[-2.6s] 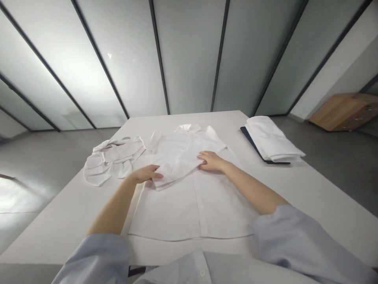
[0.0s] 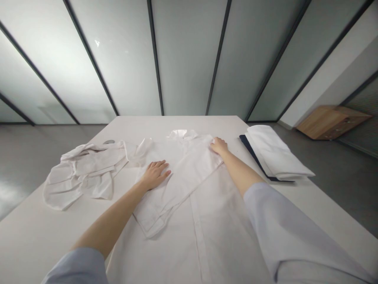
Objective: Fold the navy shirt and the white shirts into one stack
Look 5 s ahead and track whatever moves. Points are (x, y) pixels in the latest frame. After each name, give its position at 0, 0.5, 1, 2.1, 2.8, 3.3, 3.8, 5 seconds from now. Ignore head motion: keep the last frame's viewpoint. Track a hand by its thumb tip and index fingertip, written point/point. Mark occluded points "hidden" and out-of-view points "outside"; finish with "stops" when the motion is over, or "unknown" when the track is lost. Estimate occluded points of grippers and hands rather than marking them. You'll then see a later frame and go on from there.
white long-sleeved collared shirt: (188, 188) (186, 191) (187, 190) (187, 189) (189, 179) (188, 179) hidden (188, 177)
left hand: (169, 171)/(169, 165) (170, 173)/(168, 165) (176, 175)/(168, 163) (180, 197)/(177, 180) unknown
right hand: (211, 144)/(214, 141) (200, 151)/(205, 144) (191, 160)/(194, 153) (207, 152)/(210, 148) (192, 166)/(196, 157) (203, 166)/(203, 160) (203, 166)/(202, 161) (212, 154)/(209, 153)

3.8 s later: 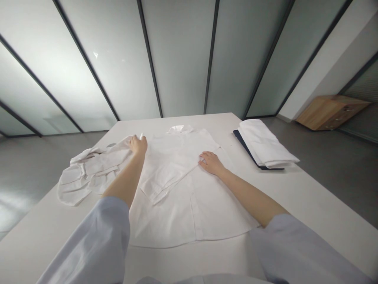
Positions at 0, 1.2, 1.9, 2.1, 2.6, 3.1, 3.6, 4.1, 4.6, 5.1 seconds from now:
right hand: (200, 161)/(199, 157) (207, 149)/(205, 148) (211, 156)/(209, 155) (205, 175)/(209, 176) (209, 166)/(209, 166) (211, 167)/(212, 172) (212, 166)/(214, 167) (212, 173)/(212, 172) (215, 177)/(214, 177) (213, 165)/(212, 159)

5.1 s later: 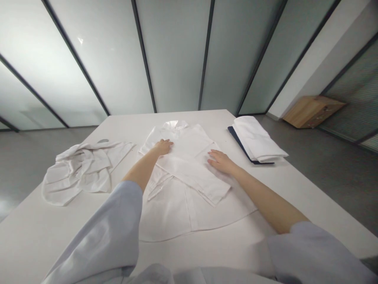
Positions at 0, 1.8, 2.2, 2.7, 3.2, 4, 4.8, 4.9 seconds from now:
white long-sleeved collared shirt: (183, 170) (180, 187) (180, 188) (180, 187) (182, 186) (183, 185) (181, 189) (181, 190)
left hand: (168, 148)/(173, 144) (154, 146)/(153, 145) (153, 146)/(148, 144) (157, 148)/(151, 143) (158, 160)/(152, 153) (154, 161)/(152, 155) (158, 163)/(156, 156) (159, 161)/(157, 154)
right hand: (209, 161)/(207, 155) (206, 156)/(205, 156) (207, 158)/(205, 158) (207, 158)/(204, 157) (201, 157)/(201, 153) (203, 159)/(202, 155) (201, 159)/(202, 156) (198, 156)/(200, 153)

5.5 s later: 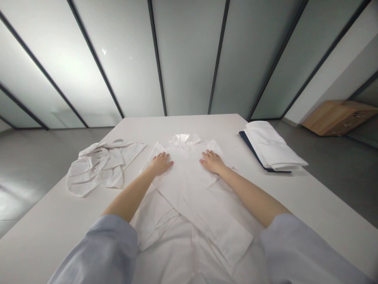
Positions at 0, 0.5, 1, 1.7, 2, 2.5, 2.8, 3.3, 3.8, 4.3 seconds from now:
white long-sleeved collared shirt: (189, 200) (190, 214) (190, 211) (190, 211) (190, 211) (190, 212) (190, 214) (189, 212) stops
left hand: (172, 162)/(169, 156) (170, 150)/(168, 146) (172, 149)/(172, 146) (174, 149)/(171, 140) (182, 154)/(176, 146) (183, 159)/(183, 153) (178, 154)/(181, 153) (181, 159)/(183, 148) (185, 157)/(187, 153) (183, 153)/(183, 151)
right hand: (200, 161)/(202, 153) (202, 149)/(202, 146) (202, 145)/(200, 148) (199, 146)/(200, 142) (192, 152)/(194, 146) (193, 152)/(196, 151) (192, 158)/(193, 153) (193, 142)/(193, 146) (192, 155)/(189, 153) (190, 142)/(190, 146)

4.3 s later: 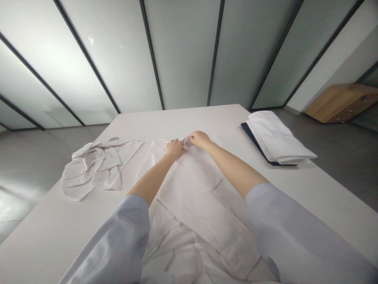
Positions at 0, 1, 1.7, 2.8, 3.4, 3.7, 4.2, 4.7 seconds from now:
white long-sleeved collared shirt: (190, 207) (188, 205) (188, 205) (189, 206) (189, 204) (189, 187) (189, 169) (189, 155)
right hand: (189, 137)/(190, 141) (190, 140)/(187, 142) (193, 140)/(191, 136) (188, 148)/(192, 141) (190, 146)/(192, 140) (196, 150)/(195, 144) (192, 160)/(194, 149) (193, 154)/(194, 146)

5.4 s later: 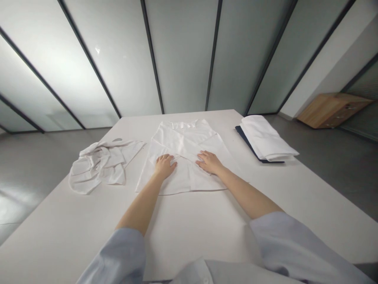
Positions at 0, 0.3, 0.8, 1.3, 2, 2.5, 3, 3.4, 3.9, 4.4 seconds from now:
left hand: (175, 163)/(173, 157) (171, 161)/(173, 162) (176, 162)/(178, 162) (178, 167)/(181, 165) (178, 166)/(181, 167) (179, 169)/(183, 163) (180, 167)/(181, 167) (185, 168)/(182, 169) stops
right hand: (197, 162)/(197, 156) (196, 166)/(195, 160) (198, 158)/(197, 160) (198, 159)/(197, 157) (201, 159)/(202, 156) (207, 155)/(206, 157) (208, 156)/(207, 153) (198, 162)/(200, 164) (193, 167)/(194, 164) (197, 162)/(198, 154)

